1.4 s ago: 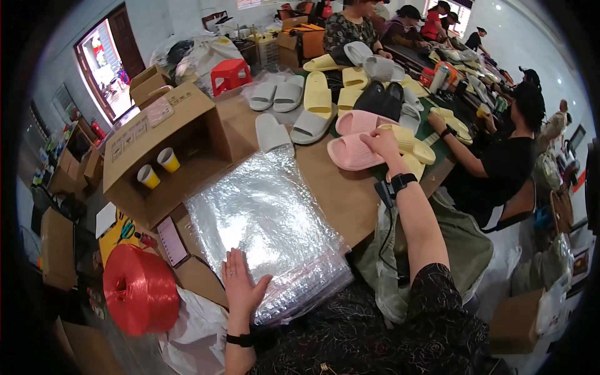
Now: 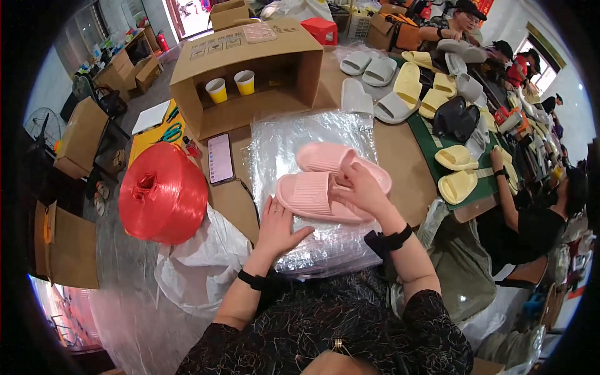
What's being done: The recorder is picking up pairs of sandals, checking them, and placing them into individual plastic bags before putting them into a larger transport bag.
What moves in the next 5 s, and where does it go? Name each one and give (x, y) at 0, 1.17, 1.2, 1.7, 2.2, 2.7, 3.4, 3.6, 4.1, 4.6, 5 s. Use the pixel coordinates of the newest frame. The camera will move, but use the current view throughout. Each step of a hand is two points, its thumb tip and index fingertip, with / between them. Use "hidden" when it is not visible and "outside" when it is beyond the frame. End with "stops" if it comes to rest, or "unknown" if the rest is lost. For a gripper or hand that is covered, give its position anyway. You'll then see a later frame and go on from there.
pair of pink sandals: (333, 183) (359, 177) (362, 177) (352, 203) (384, 198) (427, 218) (373, 244) (368, 244) (320, 171) (327, 171) (327, 171)
left hand: (310, 228)/(293, 197) (314, 239)/(305, 200) (313, 241)/(305, 200) (314, 241)/(305, 197) (302, 220)/(297, 194) (326, 243)/(327, 214) (323, 206)/(329, 192) (335, 222)/(344, 205) (330, 235)/(347, 216) (264, 241)/(277, 217) (271, 247)/(282, 241)
right hand: (336, 192)/(344, 175) (368, 172)/(369, 172) (371, 171)/(372, 172) (359, 203)/(364, 200) (387, 195)/(392, 199) (428, 227)/(432, 217) (377, 254)/(378, 243) (362, 245)/(368, 241) (315, 173)/(320, 166) (389, 237)/(388, 227) (384, 235)/(380, 229)

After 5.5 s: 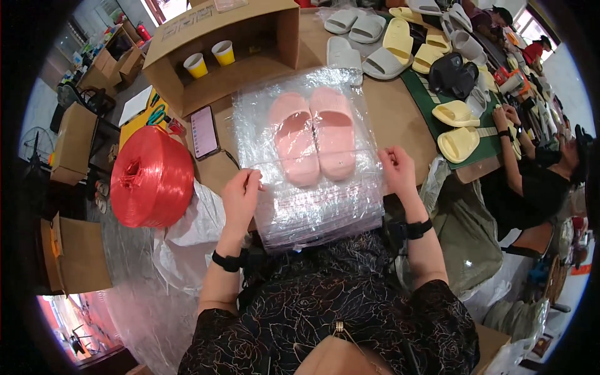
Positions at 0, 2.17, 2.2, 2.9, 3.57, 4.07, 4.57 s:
pair of pink sandals: (314, 135) (304, 126) (305, 125) (474, 192) (444, 210) (444, 210) hidden
pair of yellow sandals: (457, 129) (457, 129) (457, 129) (457, 129) (457, 129) (457, 129) (432, 124)
clear plastic bag: (311, 142) (303, 134) (304, 133) (467, 195) (440, 213) (440, 213) hidden
left hand: (257, 174)/(259, 178) (301, 184)/(293, 155) (301, 185)/(292, 155) unknown
right hand: (380, 155)/(381, 158) (303, 119)/(314, 120) (304, 118)/(312, 119) (471, 200)/(472, 199) (454, 190)/(458, 191) (457, 126)/(473, 125) (432, 124)/(434, 112)

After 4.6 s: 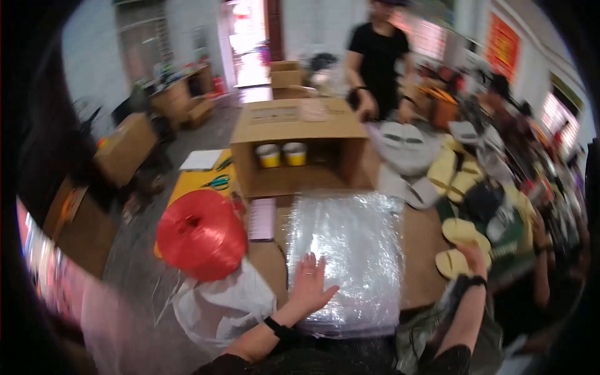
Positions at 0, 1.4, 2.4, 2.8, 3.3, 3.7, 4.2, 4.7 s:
pair of yellow sandals: (462, 248) (434, 256) (366, 258) (363, 256) (362, 253) (401, 258) (369, 289) (419, 300)
left hand: (338, 285)/(322, 257) (333, 287)/(322, 256) (341, 287)/(325, 260) (340, 283)/(325, 257) (340, 287)/(326, 259) (337, 287)/(328, 258) (327, 285)/(328, 258) (338, 297)/(345, 279)
right hand: (463, 249)/(467, 237) (432, 258)/(445, 251) (365, 268)/(376, 262) (353, 263)/(373, 262) (358, 249)/(369, 250) (402, 256)/(408, 261) (369, 290)/(379, 292) (421, 306)/(424, 301)

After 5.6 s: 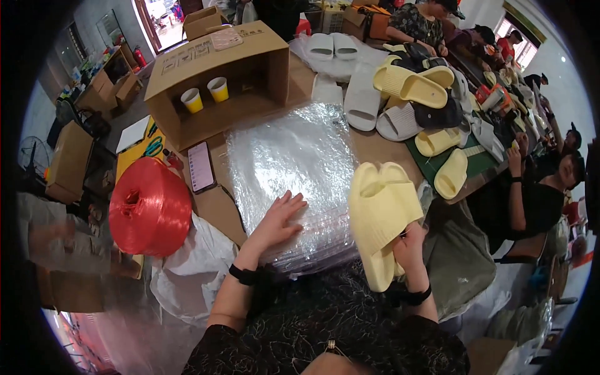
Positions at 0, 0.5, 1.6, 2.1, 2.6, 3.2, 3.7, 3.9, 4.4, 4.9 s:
pair of yellow sandals: (384, 220) (357, 237) (299, 164) stops
clear plastic bag: (295, 183) (292, 182) (299, 180) (317, 182) (309, 177) (299, 178) (303, 182) (297, 184) (302, 174) (298, 172)
left hand: (301, 219)/(307, 206) (291, 195)/(299, 187) (322, 248)/(334, 224) (277, 220)/(256, 195) (296, 225)/(289, 223) (261, 213)/(259, 201) (272, 230)/(273, 213) (260, 236)/(263, 225) (246, 223)/(251, 217) (252, 227)/(261, 220)
right hand: (388, 231)/(388, 214) (363, 246)/(370, 239) (297, 163)/(309, 163) (329, 240)/(327, 223) (396, 200)/(390, 200) (371, 201)/(370, 201) (378, 212)/(377, 202) (373, 218)/(371, 211) (378, 201)/(375, 194) (373, 202)/(368, 198)

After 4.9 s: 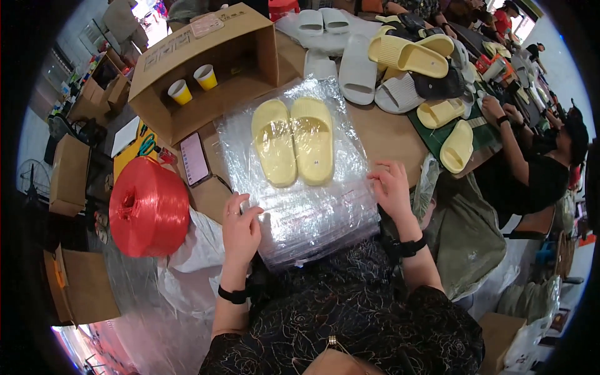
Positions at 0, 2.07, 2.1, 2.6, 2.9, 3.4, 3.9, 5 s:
pair of yellow sandals: (293, 142) (303, 149) (305, 150) (310, 144) (406, 148) (431, 222) stops
pair of yellow sandals: (449, 129) (449, 129) (449, 129) (449, 129) (449, 129) (449, 129) (443, 129) (320, 139)
clear plastic bag: (296, 155) (301, 157) (304, 158) (309, 152) (400, 159) (431, 225) stops
left hand: (253, 217)/(262, 208) (285, 212)/(260, 178) (284, 212)/(260, 179) stops
right hand: (378, 181)/(373, 177) (296, 143)/(304, 143) (299, 146)/(307, 146) (312, 143)/(319, 144) (408, 164)/(410, 161) (451, 211)/(456, 214) (447, 129)/(458, 114) (316, 140)/(329, 129)

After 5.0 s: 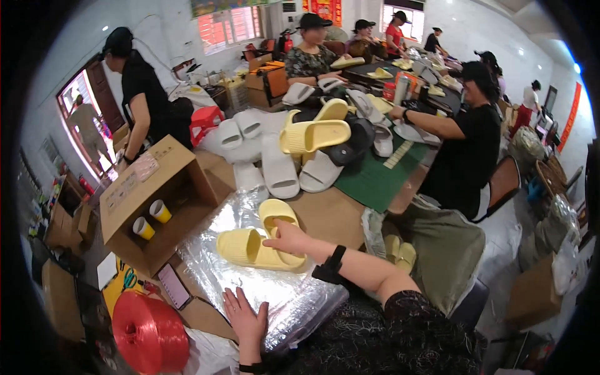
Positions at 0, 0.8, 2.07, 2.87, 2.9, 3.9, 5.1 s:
pair of yellow sandals: (269, 239) (259, 231) (266, 266) (358, 244) (361, 242) (316, 300) (251, 260)
left hand: (265, 305)/(236, 289) (273, 302)/(243, 288) (267, 302)/(241, 283) (283, 309)/(269, 287) (285, 307)/(272, 285) (263, 285)/(261, 273) (244, 331)/(237, 311)
right hand: (265, 242)/(273, 228) (272, 230)/(266, 225) (263, 265)/(271, 261) (364, 247)/(367, 246) (369, 245)/(371, 243) (329, 297)/(336, 290) (325, 293)/(315, 287)

